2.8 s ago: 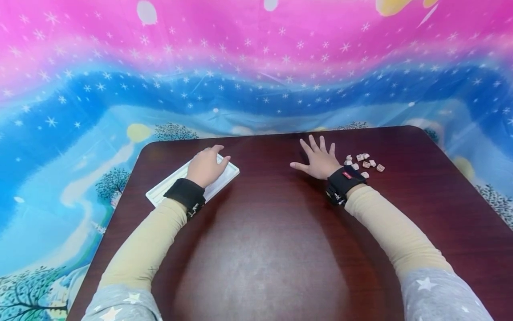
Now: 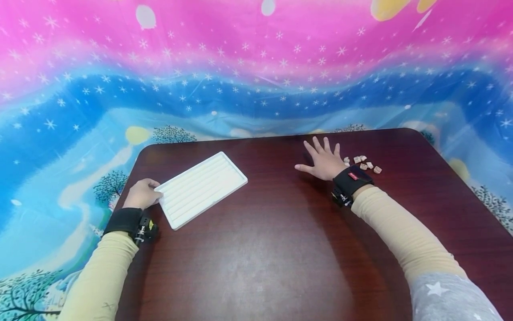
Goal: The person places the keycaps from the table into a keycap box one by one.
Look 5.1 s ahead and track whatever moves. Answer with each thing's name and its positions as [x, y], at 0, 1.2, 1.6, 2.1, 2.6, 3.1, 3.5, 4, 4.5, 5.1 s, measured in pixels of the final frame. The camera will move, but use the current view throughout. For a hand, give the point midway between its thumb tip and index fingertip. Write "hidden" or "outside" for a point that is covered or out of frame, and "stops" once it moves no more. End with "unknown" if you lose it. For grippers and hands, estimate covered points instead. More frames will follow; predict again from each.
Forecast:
white ridged keycap tray: [201, 189] [221, 185] [228, 183] [234, 181] [245, 180] [245, 179] [250, 180] [259, 180] [265, 181] [272, 184]
left hand: [161, 192] [183, 181] [189, 178] [196, 176] [205, 171] [207, 175] [212, 176] [220, 176] [226, 175] [234, 178]
right hand: [304, 153] [301, 149] [301, 147] [289, 153] [282, 161] [282, 167] [286, 168] [296, 169] [303, 171] [310, 174]

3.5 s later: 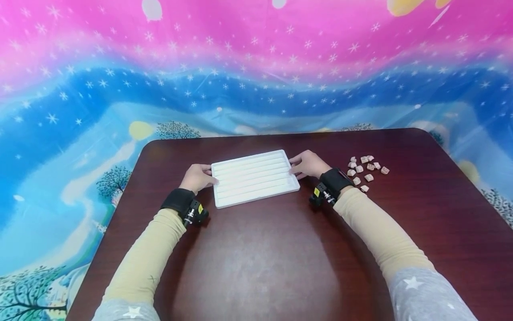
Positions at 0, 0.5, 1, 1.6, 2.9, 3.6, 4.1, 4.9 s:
white ridged keycap tray: [255, 178] [264, 179] [270, 179] [278, 183] [287, 194] stops
left hand: [216, 173] [225, 173] [231, 173] [239, 176] [246, 186] stops
right hand: [292, 167] [302, 168] [309, 170] [316, 174] [326, 184] [328, 184] [348, 170] [371, 177]

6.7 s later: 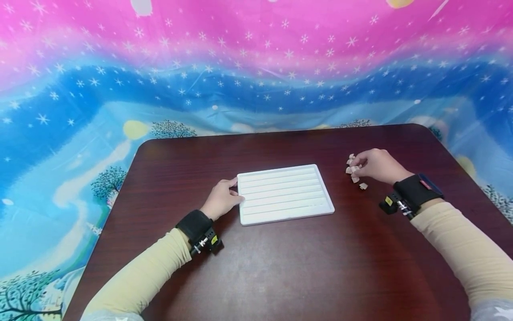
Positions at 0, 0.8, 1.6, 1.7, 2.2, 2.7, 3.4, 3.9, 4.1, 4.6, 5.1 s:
small beige keycap: [355, 169] [321, 166] [294, 168] [290, 169] [276, 169] [266, 169] [252, 173] [245, 176] [242, 176] stops
right hand: [355, 172] [321, 170] [295, 171] [292, 172] [279, 171] [267, 173] [254, 176] [247, 178] stops

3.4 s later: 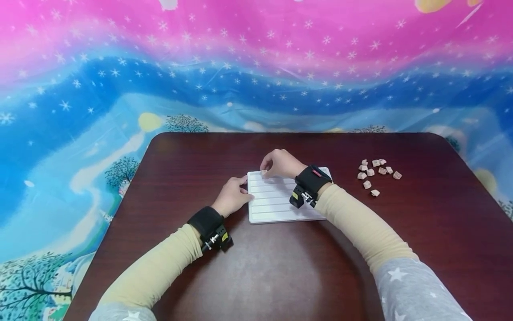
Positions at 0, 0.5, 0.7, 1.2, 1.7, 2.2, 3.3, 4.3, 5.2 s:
small beige keycap: [264, 172] [256, 174] stops
right hand: [265, 175] [258, 177] [256, 178] [256, 178] [256, 178] [255, 178] [271, 175] [317, 175] [356, 169]

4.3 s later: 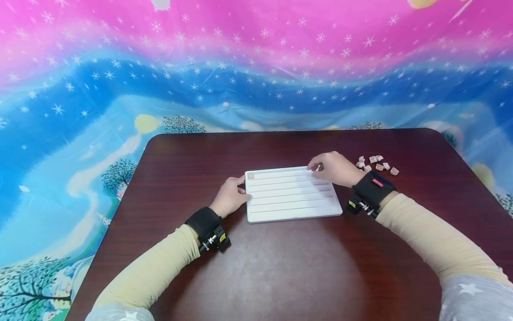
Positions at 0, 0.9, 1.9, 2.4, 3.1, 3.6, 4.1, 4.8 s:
small beige keycap: [358, 173] [358, 173] [359, 172] [357, 171] [356, 169] [353, 168] [349, 168] [338, 167]
right hand: [314, 173] [353, 167] [361, 173] [360, 172] [357, 171] [354, 169] [350, 170] [340, 169]

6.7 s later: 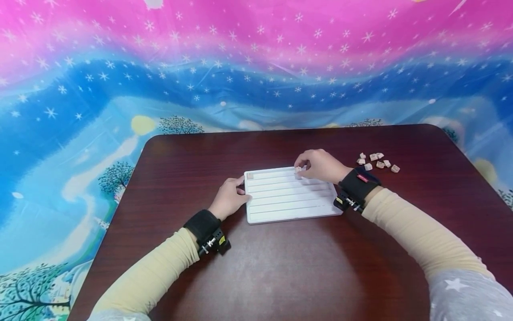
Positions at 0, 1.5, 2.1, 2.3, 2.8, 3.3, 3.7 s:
small beige keycap: [298, 169] [273, 170] [266, 171] [262, 172] [256, 174] stops
right hand: [300, 172] [274, 173] [267, 174] [263, 174] [258, 176] stops

